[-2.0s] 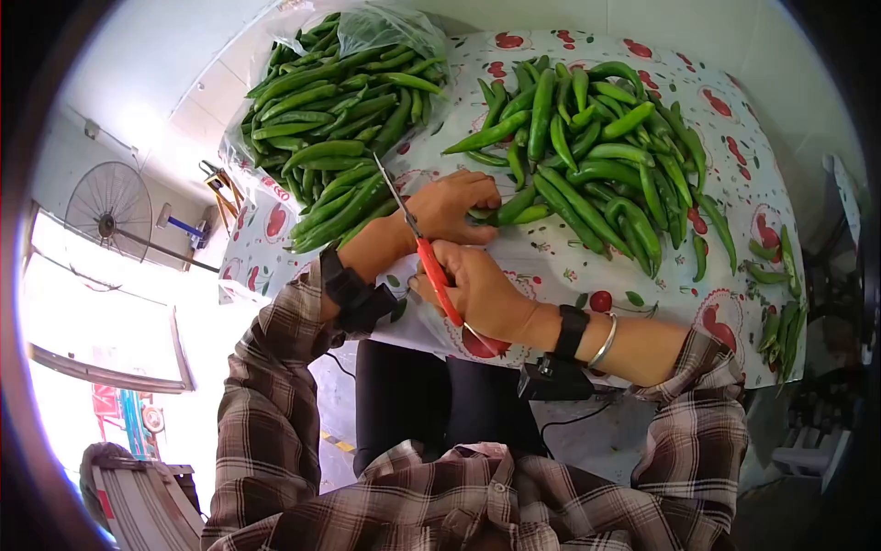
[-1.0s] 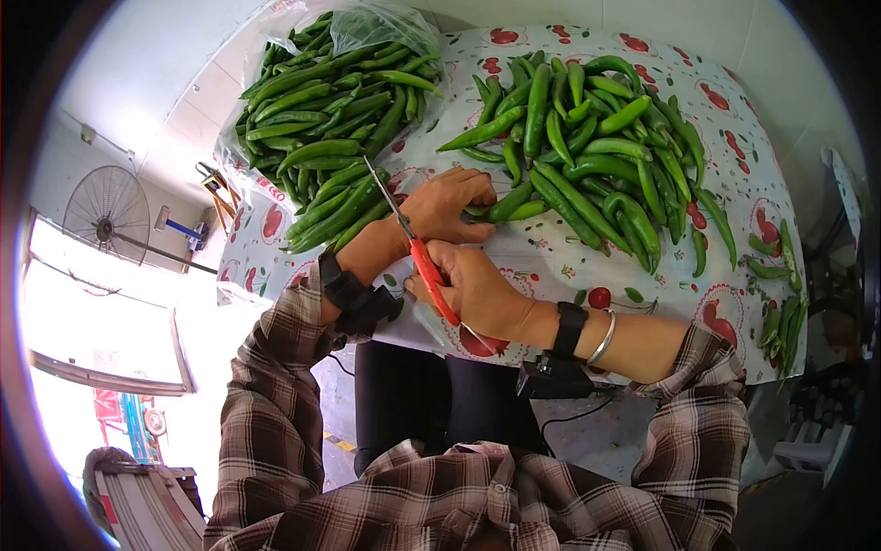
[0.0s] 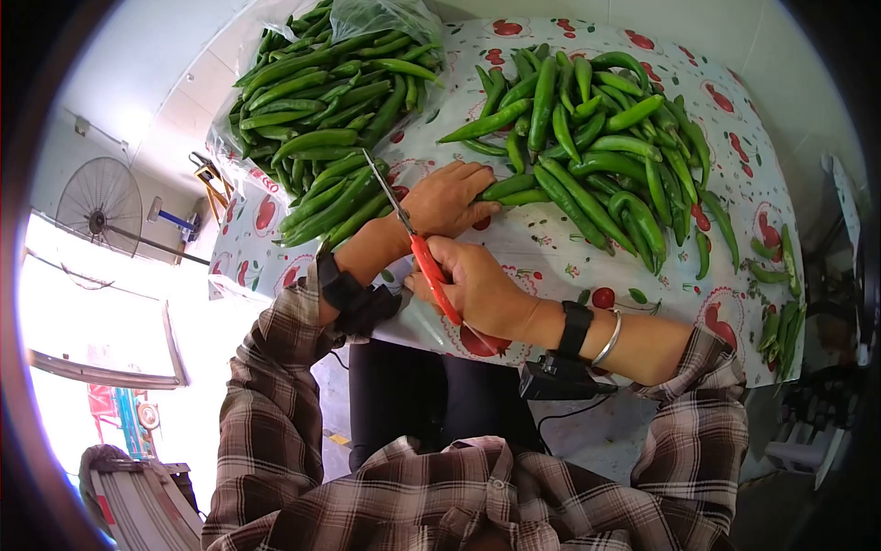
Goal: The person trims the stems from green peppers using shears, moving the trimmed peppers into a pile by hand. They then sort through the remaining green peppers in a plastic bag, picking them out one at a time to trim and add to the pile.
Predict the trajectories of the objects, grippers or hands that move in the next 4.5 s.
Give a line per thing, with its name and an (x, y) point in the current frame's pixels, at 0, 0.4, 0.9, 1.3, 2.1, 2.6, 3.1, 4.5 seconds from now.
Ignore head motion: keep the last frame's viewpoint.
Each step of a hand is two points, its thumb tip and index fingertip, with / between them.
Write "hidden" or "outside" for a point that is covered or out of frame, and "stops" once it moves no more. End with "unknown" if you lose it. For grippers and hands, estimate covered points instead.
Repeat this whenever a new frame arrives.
dark green pepper: (505, 186) (480, 180) (451, 186) (449, 195) (352, 268) (352, 268) (352, 268) hidden
small light green pepper: (523, 197) (494, 194) (461, 201) (462, 203) (355, 245) (355, 245) hidden hidden
long curved green pepper: (317, 139) (317, 139) (317, 139) (317, 139) (336, 148) (340, 147) (332, 154) (332, 154)
left hand: (495, 212)/(489, 185) (456, 204)/(455, 185) (438, 220)/(444, 178) (448, 224)/(467, 183) (334, 164)/(334, 143) (346, 189)/(340, 158) (390, 198)/(390, 160) (387, 251)/(399, 177)

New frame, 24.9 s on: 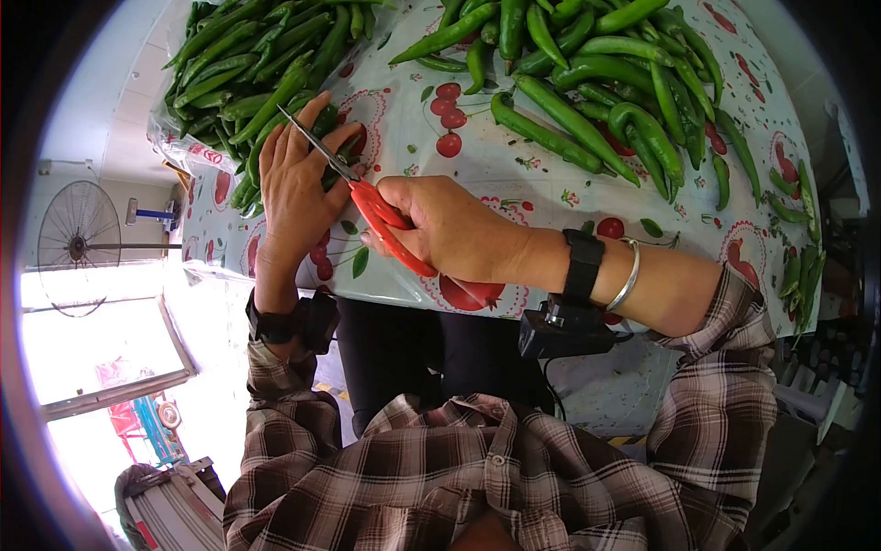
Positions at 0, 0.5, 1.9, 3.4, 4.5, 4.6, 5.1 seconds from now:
red-handled shears: (357, 185) (356, 185) (355, 185) (364, 185) (384, 140) stops
right hand: (369, 242)/(385, 229) (367, 241)/(384, 230) (369, 237)/(384, 228) (364, 239)/(387, 234) (364, 196)/(377, 195) (365, 196)/(378, 195) (369, 190)/(383, 190)

